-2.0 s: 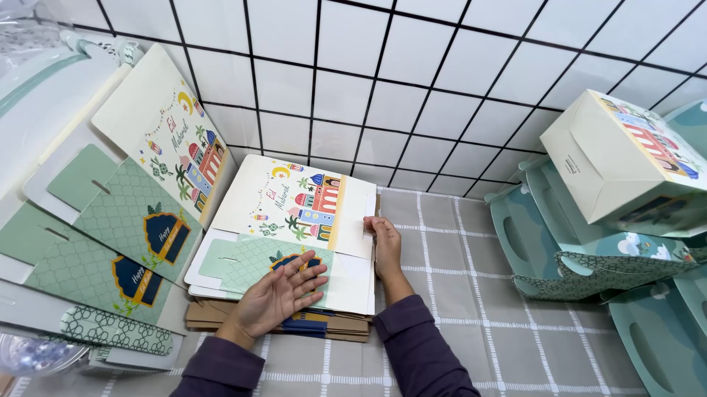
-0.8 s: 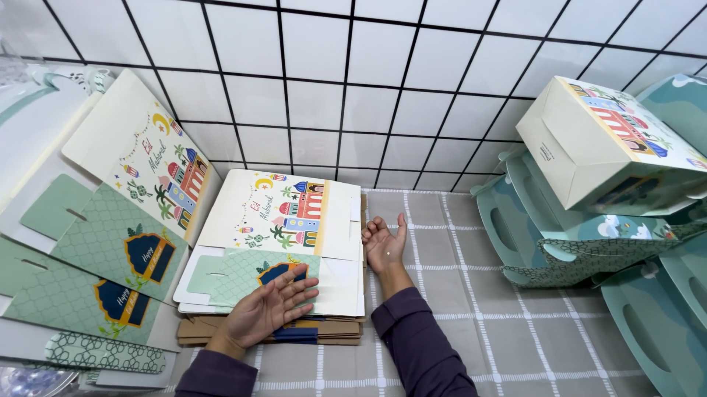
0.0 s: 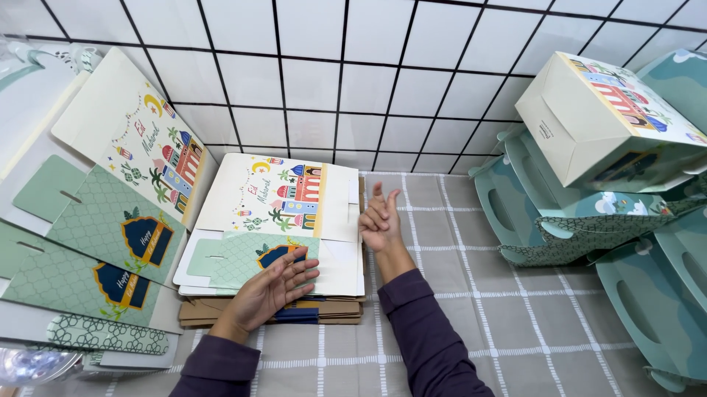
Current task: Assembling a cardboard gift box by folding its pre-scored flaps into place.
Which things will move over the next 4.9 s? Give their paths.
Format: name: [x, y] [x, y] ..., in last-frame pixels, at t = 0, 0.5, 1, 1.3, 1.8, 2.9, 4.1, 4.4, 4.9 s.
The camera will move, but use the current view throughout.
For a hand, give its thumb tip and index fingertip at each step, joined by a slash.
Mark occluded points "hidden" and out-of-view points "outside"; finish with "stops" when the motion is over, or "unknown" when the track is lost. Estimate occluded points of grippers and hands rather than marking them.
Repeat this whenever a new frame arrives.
left hand: [283, 263]/[306, 249] [307, 281]/[313, 257] [330, 252]/[332, 237] [333, 248]/[334, 241] [291, 219]/[297, 220] [289, 218]/[301, 214] [292, 219]/[305, 212] [294, 222]/[300, 217] [292, 219]/[297, 220]
right hand: [399, 188]/[378, 184] [349, 194]/[311, 193] [358, 196]/[310, 189] [359, 197]/[309, 190] [311, 207]/[299, 197] [300, 218]/[302, 214] [307, 213]/[308, 210] [301, 217]/[300, 215] [299, 220]/[297, 216]

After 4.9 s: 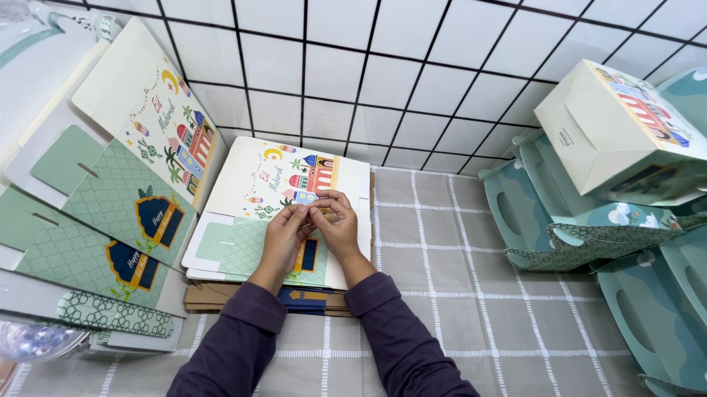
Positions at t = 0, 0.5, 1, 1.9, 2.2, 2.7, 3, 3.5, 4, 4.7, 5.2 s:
cream and green Eid Mubarak gift box: [284, 203] [284, 203] [284, 203] [284, 203] [293, 213] [301, 216] [300, 213] [296, 215] [296, 215] [301, 202] [317, 203]
left hand: [305, 207]/[309, 209] [283, 202]/[290, 193] [265, 203]/[281, 190] [298, 241]/[293, 235] [306, 246]/[297, 236] [316, 251]/[299, 219] [318, 252]/[300, 219] [319, 251]/[300, 217] [319, 252]/[300, 217] [316, 254]/[289, 211] [334, 287]/[315, 223]
right hand: [312, 209]/[310, 205] [368, 205]/[367, 189] [362, 215]/[377, 201] [358, 230]/[369, 209] [358, 230]/[369, 211] [382, 223]/[377, 212] [366, 230]/[376, 207] [353, 238]/[369, 210] [352, 236]/[370, 216] [358, 237]/[377, 217] [370, 236]/[391, 222]

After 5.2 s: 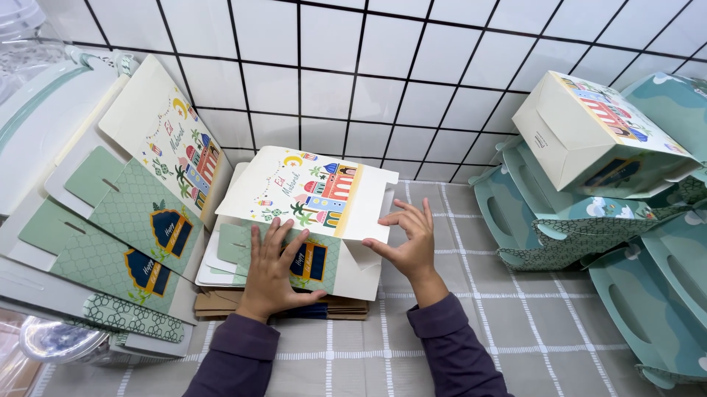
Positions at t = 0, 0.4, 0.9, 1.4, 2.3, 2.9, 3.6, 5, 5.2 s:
cream and green Eid Mubarak gift box: [309, 212] [301, 213] [293, 225] [321, 246] [316, 245] [314, 246] [321, 240] [323, 250] [324, 249]
left hand: [329, 292]/[309, 231] [321, 277]/[297, 239] [285, 253]/[263, 251] [293, 261]/[281, 251] [271, 254]/[262, 233] [272, 249]/[276, 240] [309, 185]/[295, 182] [305, 187]/[305, 179] [305, 188]/[304, 179]
right hand: [361, 240]/[380, 226] [351, 273]/[375, 246] [318, 316]/[337, 289] [364, 258]/[368, 231] [349, 265]/[355, 242] [351, 253]/[353, 248] [361, 210]/[356, 207] [350, 194]/[346, 183] [351, 193]/[347, 182]

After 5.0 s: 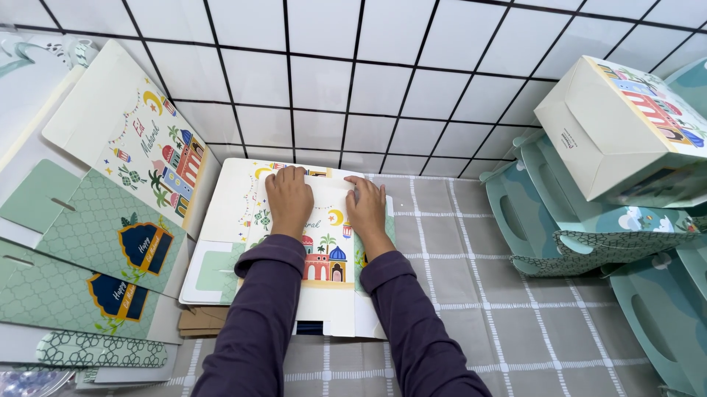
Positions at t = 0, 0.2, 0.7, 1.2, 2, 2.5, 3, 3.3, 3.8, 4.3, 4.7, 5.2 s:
cream and green Eid Mubarak gift box: [323, 251] [324, 250] [325, 250] [326, 250] [325, 247] [326, 247] [323, 248] [324, 232] [330, 227] [333, 217] stops
left hand: [303, 183]/[303, 174] [303, 184]/[302, 174] [306, 183]/[303, 175] [310, 185]/[303, 176] [307, 182]/[303, 174] [308, 180]/[305, 174] [259, 157]/[266, 145] [228, 187]/[240, 167] [276, 248]/[262, 215] [267, 245]/[270, 214] [272, 250]/[268, 213] [270, 272]/[246, 208]
right hand: [352, 191]/[347, 179] [352, 191]/[348, 178] [360, 193]/[362, 172] [374, 188]/[370, 172] [382, 209]/[373, 209] [351, 324]/[351, 262] [354, 335]/[349, 261] [350, 319]/[359, 251] [354, 311]/[374, 244] [371, 307]/[386, 239] [374, 312]/[410, 234] [371, 312]/[408, 237]

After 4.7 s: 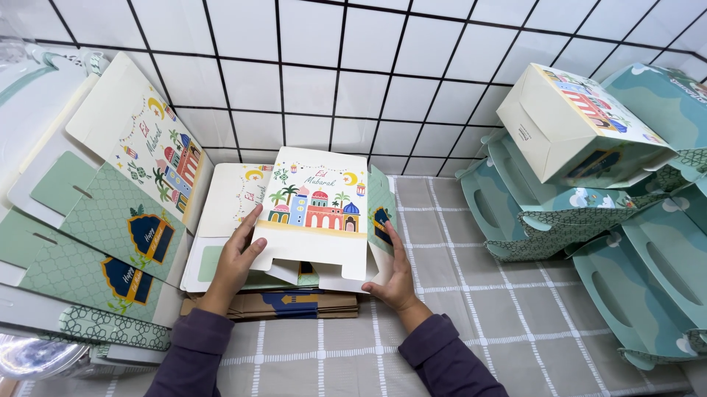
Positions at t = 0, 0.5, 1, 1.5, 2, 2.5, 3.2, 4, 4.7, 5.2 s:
cream and green Eid Mubarak gift box: [320, 210] [316, 207] [330, 204] [337, 200] [335, 201] [332, 203] [331, 205] [345, 204] [341, 202] [348, 200]
left hand: [265, 240]/[260, 209] [265, 256]/[240, 203] [285, 256]/[263, 230] [280, 254]/[272, 226] [281, 254]/[266, 221] [284, 254]/[276, 233] [288, 257]/[275, 239] [287, 252]/[295, 236] [284, 254]/[294, 242] [298, 259]/[306, 243]
right hand: [361, 295]/[391, 225] [358, 296]/[389, 228] [395, 273]/[403, 225] [405, 265]/[413, 225] [404, 264]/[411, 226] [398, 263]/[413, 227] [402, 259]/[416, 227] [413, 245]/[410, 244] [393, 250]/[403, 246] [408, 245]/[395, 237]

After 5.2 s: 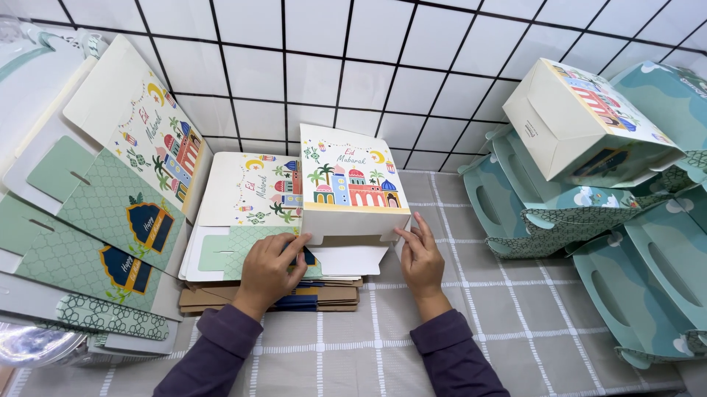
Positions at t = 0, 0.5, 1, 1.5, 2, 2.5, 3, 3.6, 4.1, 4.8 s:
left hand: [300, 252]/[308, 237] [300, 253]/[313, 229] [294, 251]/[308, 225] [302, 263]/[310, 225] [296, 259]/[307, 218] [300, 251]/[301, 213] [321, 268]/[301, 231] [296, 258]/[308, 225] [312, 250]/[294, 216] [298, 252]/[291, 213]
right hand: [411, 241]/[397, 232] [389, 245]/[395, 231] [388, 245]/[392, 231] [360, 261]/[389, 230] [359, 261]/[386, 230] [362, 259]/[384, 231] [374, 251]/[381, 235] [353, 263]/[383, 230] [354, 263]/[385, 230] [340, 243]/[351, 228]

